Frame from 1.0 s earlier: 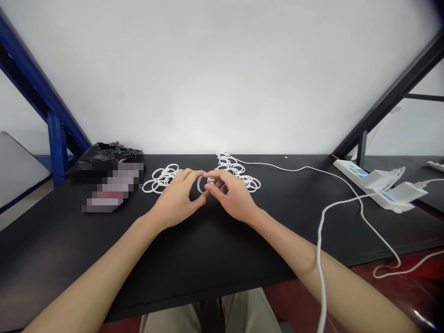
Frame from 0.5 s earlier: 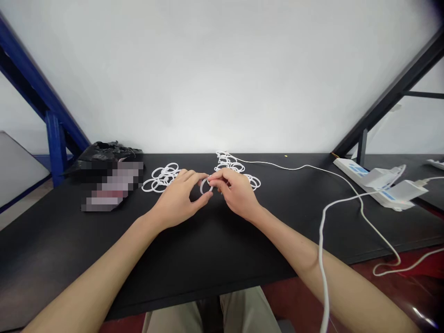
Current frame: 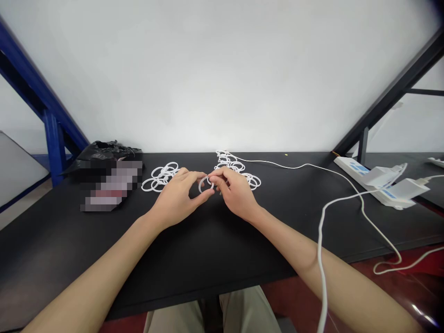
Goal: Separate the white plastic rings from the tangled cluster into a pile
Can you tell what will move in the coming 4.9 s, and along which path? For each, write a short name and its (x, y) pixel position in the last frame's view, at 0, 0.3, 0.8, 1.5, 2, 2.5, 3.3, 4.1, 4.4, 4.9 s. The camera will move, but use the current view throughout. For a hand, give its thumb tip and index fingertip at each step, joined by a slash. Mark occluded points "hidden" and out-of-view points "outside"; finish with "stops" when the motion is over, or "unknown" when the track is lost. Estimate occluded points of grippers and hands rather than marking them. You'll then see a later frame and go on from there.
white plastic ring: hidden hidden (214, 179) (210, 182) (201, 186) (203, 189) (206, 187) (162, 173) hidden hidden
left hand: (212, 190)/(207, 179) (212, 191)/(209, 182) (176, 171)/(168, 159) (200, 185)/(202, 171) (206, 192)/(206, 177) (207, 196)/(211, 181) (209, 191)/(210, 180) (171, 173)/(161, 168) (175, 172)/(165, 164) (194, 179)/(191, 166)
right hand: (212, 176)/(209, 181) (213, 176)/(211, 182) (211, 186)/(211, 183) (216, 185)/(211, 187) (209, 184)/(205, 174) (206, 186)/(204, 188) (208, 182)/(204, 180) (227, 175)/(229, 177) (218, 177)/(222, 171) (208, 184)/(208, 182)

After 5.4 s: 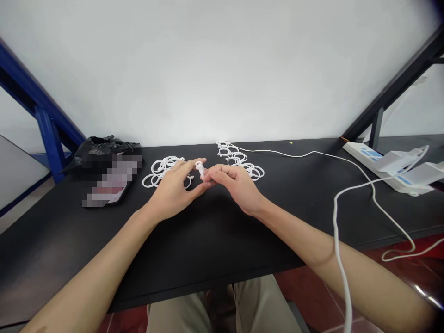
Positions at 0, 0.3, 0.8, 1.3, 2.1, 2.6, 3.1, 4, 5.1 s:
white plastic ring: (201, 172) (206, 176) (208, 180) (199, 172) hidden hidden hidden hidden hidden
white plastic ring: hidden hidden hidden hidden hidden hidden (222, 164) (204, 182) hidden
left hand: (208, 182)/(207, 164) (206, 185)/(209, 169) (212, 187)/(211, 172) (202, 177)/(200, 162) (167, 167)/(162, 161) (188, 176)/(185, 166) (195, 176)/(192, 164) (206, 180)/(208, 178) (183, 172)/(182, 159)
right hand: (209, 171)/(205, 183) (205, 179)/(206, 164) (210, 172)/(207, 175) (212, 167)/(210, 161) (239, 161)/(236, 161) (234, 175)/(229, 171) (221, 169)/(218, 170) (208, 173)/(206, 176) (234, 158)/(233, 158)

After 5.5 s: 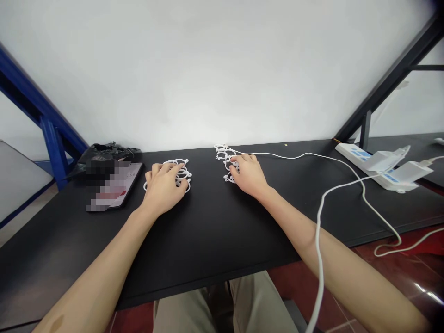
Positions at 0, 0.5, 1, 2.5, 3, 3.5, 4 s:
white plastic ring: hidden (231, 163) (198, 173) (201, 177) (207, 184) (170, 168) hidden
left hand: (185, 178)/(185, 165) (190, 176)/(190, 170) (200, 176)/(200, 164) (204, 184)/(204, 171) (210, 190)/(209, 175) (182, 168)/(179, 156) (172, 169)/(170, 157)
right hand: (232, 166)/(231, 162) (230, 166)/(229, 167) (205, 179)/(203, 181) (204, 180)/(201, 171) (208, 175)/(208, 181) (216, 165)/(215, 162) (241, 155)/(239, 157)

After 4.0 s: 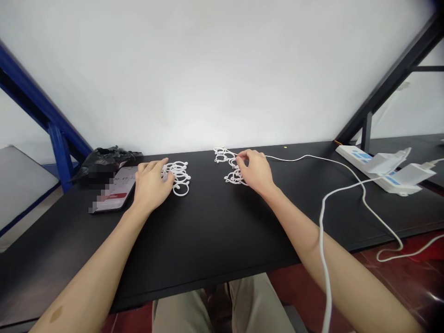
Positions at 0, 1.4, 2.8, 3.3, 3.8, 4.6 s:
white plastic ring: hidden hidden (225, 176) (225, 176) (224, 176) (203, 181)
left hand: (171, 171)/(170, 159) (198, 182)/(196, 171) (191, 172)/(188, 156) (191, 176)/(186, 160) (202, 182)/(202, 171) (207, 189)/(205, 173)
right hand: (239, 158)/(237, 159) (215, 173)/(211, 168) (222, 159)/(222, 162) (225, 168)/(226, 171) (220, 179)/(225, 181) (212, 179)/(206, 178)

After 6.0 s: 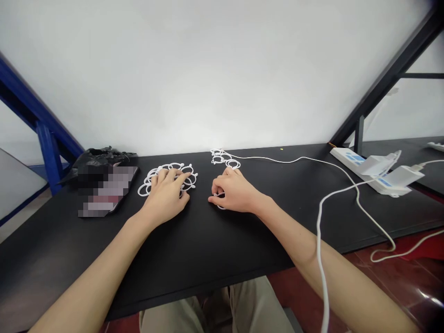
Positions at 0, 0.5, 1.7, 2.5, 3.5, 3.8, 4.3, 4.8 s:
white plastic ring: (219, 191) (205, 188) (170, 173) hidden hidden hidden hidden hidden
white plastic ring: hidden hidden hidden (231, 169) (200, 181) (199, 186) (202, 188) hidden
left hand: (184, 189)/(190, 174) (208, 195)/(207, 178) (186, 174)/(179, 165) (182, 172)/(176, 163) (207, 192)/(204, 175) (207, 192)/(204, 178) (210, 195)/(206, 181) (175, 174)/(167, 161)
right hand: (209, 200)/(217, 197) (203, 178)/(204, 179) (212, 166)/(212, 168) (222, 172)/(227, 173) (206, 179)/(209, 178) (206, 183)/(207, 180) (206, 180)/(208, 185) (210, 179)/(221, 181)

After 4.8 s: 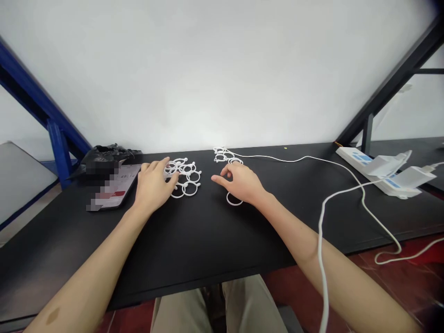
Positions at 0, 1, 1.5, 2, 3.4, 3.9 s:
white plastic ring: (234, 198) (222, 194) (205, 178) (204, 181) hidden hidden
white plastic ring: (236, 163) (236, 163) (236, 163) (236, 163) (201, 178) (201, 179)
left hand: (179, 171)/(171, 159) (220, 195)/(220, 198) (208, 183)/(206, 186) (207, 185)/(206, 186) (198, 181)/(199, 183) (198, 184)/(198, 187)
right hand: (214, 176)/(224, 179) (212, 169)/(219, 183) (210, 171)/(210, 176) (207, 175)/(207, 175) stops

